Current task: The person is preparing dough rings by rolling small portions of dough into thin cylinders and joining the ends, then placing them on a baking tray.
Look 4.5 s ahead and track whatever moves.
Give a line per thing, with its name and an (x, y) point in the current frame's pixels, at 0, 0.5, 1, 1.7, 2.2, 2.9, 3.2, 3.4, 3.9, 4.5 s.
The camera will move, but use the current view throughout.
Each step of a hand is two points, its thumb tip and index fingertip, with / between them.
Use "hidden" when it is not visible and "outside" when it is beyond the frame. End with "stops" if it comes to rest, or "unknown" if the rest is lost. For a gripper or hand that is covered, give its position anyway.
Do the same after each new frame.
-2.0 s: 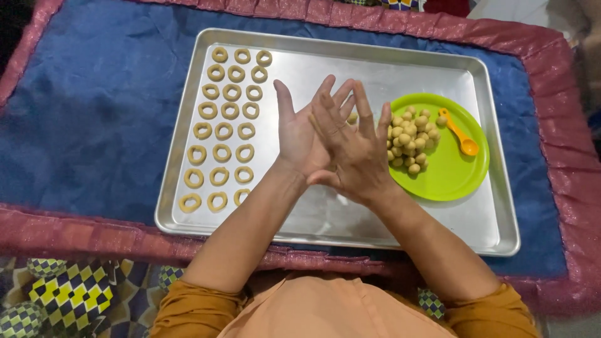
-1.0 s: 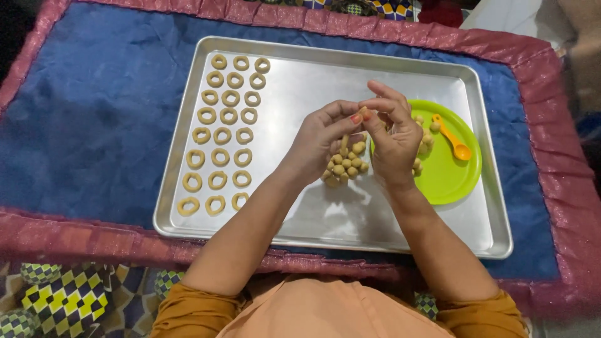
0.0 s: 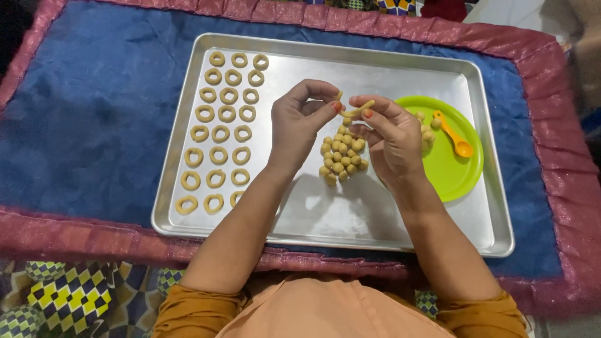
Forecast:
tan dough piece: (351, 113) (350, 115) (350, 119) (316, 95) (276, 58) (279, 55) (280, 58) (281, 64) stops
tan dough piece: (347, 120) (347, 120) (347, 120) (347, 120) (347, 120) (347, 120) (347, 120) (347, 120) (340, 129) (327, 142)
left hand: (338, 106)/(335, 94) (341, 114)/(348, 102) (338, 117)/(349, 103) (306, 99)/(309, 80) (267, 56)/(269, 50) (271, 55)/(277, 58) (271, 56)/(273, 58) (274, 60)/(276, 54) (276, 57)/(282, 44) (273, 98)/(330, 83)
right hand: (363, 110)/(361, 95) (358, 110)/(358, 98) (355, 109)/(356, 102) (321, 91)/(325, 84) (287, 56)/(286, 57) (294, 58)/(291, 58) (287, 58)/(287, 56) (297, 57)/(299, 56) (337, 115)/(336, 107) (315, 203)/(326, 114)

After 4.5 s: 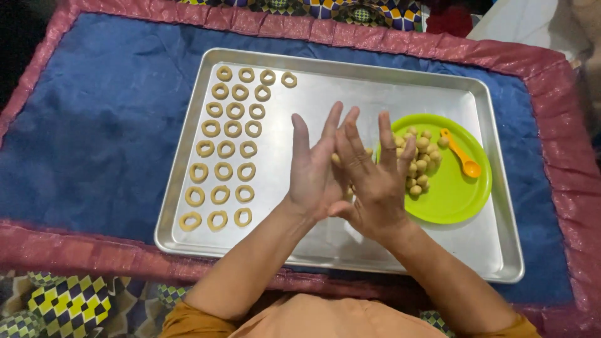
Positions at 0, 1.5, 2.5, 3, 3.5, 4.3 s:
tan dough piece: (336, 159) hidden hidden (319, 160) (321, 159) (324, 156)
left hand: (285, 119)/(339, 102) (280, 130)/(340, 108) (270, 124)/(336, 107) (271, 125)/(338, 108) stops
right hand: (325, 221)/(336, 132) (312, 227)/(320, 151) (315, 233)/(318, 156) (309, 223)/(320, 147) (317, 232)/(322, 149) (318, 225)/(324, 144)

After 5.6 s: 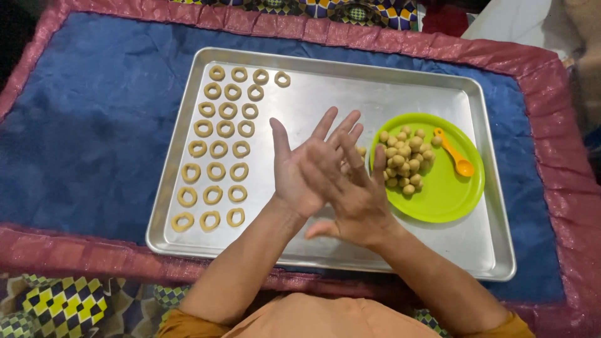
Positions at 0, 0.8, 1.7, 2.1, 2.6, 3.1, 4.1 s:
tan dough piece: hidden hidden (346, 132) (335, 141) (352, 152) (350, 153) (276, 91)
left hand: (262, 125)/(333, 107) (268, 120)/(339, 106) (343, 136)/(345, 130) (326, 124)/(322, 119) (342, 148)/(351, 137) (344, 148)/(353, 137) (269, 86)/(270, 76)
right hand: (303, 240)/(301, 160) (308, 227)/(310, 146) (356, 150)/(358, 138) (356, 161)/(358, 145) (363, 148)/(366, 137) (351, 147)/(355, 140) (283, 88)/(283, 88)

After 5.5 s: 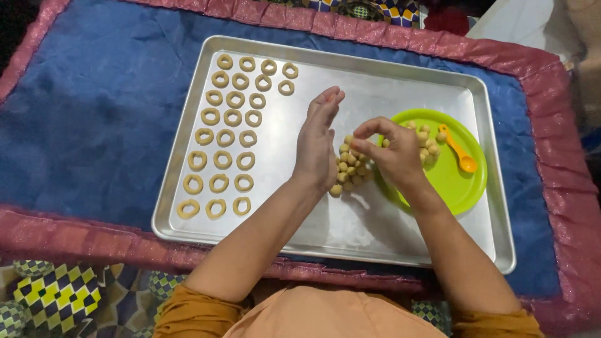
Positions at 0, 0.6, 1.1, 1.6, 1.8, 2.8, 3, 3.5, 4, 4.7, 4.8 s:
tan dough piece: (349, 140) (355, 153) (349, 154) (351, 150) (352, 157) (326, 168) (322, 170) (331, 158) (330, 160) stops
left hand: (334, 94)/(339, 84) (296, 114)/(362, 88) (295, 113)/(361, 97) (297, 112)/(364, 98) (297, 112)/(371, 102) (288, 123)/(353, 110) (289, 122)/(353, 110) (283, 122)/(352, 109) (286, 122)/(352, 110) (288, 119)/(352, 107) (290, 121)/(358, 109)
right hand: (347, 150)/(355, 137) (341, 205)/(356, 129) (335, 207)/(349, 136) (335, 206)/(347, 132) (348, 224)/(350, 140) (320, 248)/(310, 171) (310, 254)/(310, 176) (322, 222)/(327, 144) (310, 263)/(303, 181) (314, 248)/(306, 173) (320, 233)/(328, 149)

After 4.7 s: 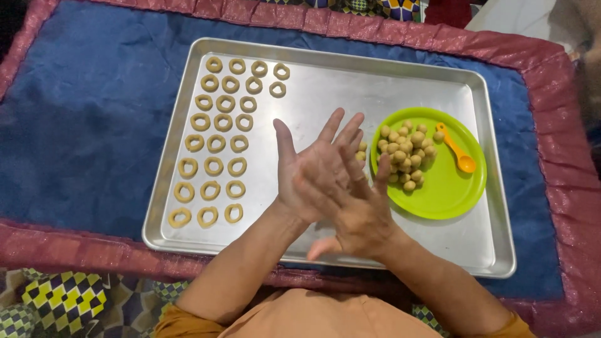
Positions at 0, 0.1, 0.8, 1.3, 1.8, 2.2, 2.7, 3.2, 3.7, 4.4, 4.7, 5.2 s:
tan dough piece: (317, 168) (317, 169) (314, 172) (321, 170) (329, 174) (335, 178) (367, 153) (342, 146) (337, 142) (298, 119) (275, 100) (268, 103)
left hand: (274, 123)/(341, 109) (276, 125)/(347, 110) (277, 125)/(350, 110) (278, 124)/(349, 110) (276, 123)/(347, 108) (277, 123)/(353, 105) (364, 156)/(366, 149) (341, 124)/(342, 113) (326, 128)/(325, 117) (289, 115)/(298, 102) (271, 94)/(274, 82) (269, 98)/(264, 89)
right hand: (304, 257)/(293, 180) (309, 241)/(316, 153) (308, 244)/(309, 159) (317, 230)/(316, 149) (306, 250)/(304, 170) (348, 217)/(341, 126) (365, 142)/(363, 135) (338, 161)/(347, 145) (345, 140)/(344, 129) (299, 110)/(305, 102) (279, 90)/(281, 86) (274, 97)/(276, 98)

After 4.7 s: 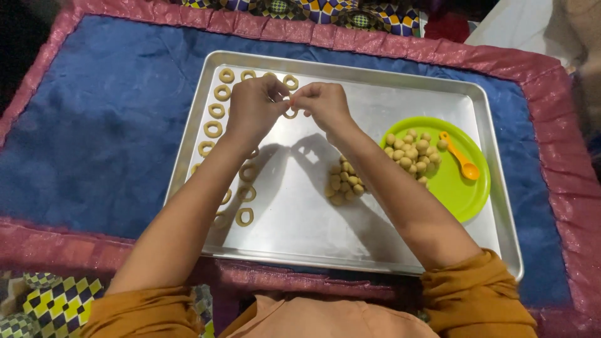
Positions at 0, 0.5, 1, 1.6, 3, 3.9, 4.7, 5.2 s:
tan dough piece: hidden hidden hidden hidden hidden (336, 158) (326, 164) (323, 169)
left hand: (285, 105)/(287, 94) (280, 110)/(276, 101) (275, 81)/(274, 69) (371, 132)/(363, 109) (279, 121)/(348, 94) (285, 125)/(353, 104) (289, 130)/(352, 117) (285, 131)/(351, 112)
right hand: (291, 101)/(293, 98) (285, 109)/(287, 110) (316, 109)/(313, 107) (345, 169)/(351, 166) (315, 236)/(325, 164) (321, 230)/(334, 155) (324, 257)/(314, 177) (310, 251)/(312, 178)

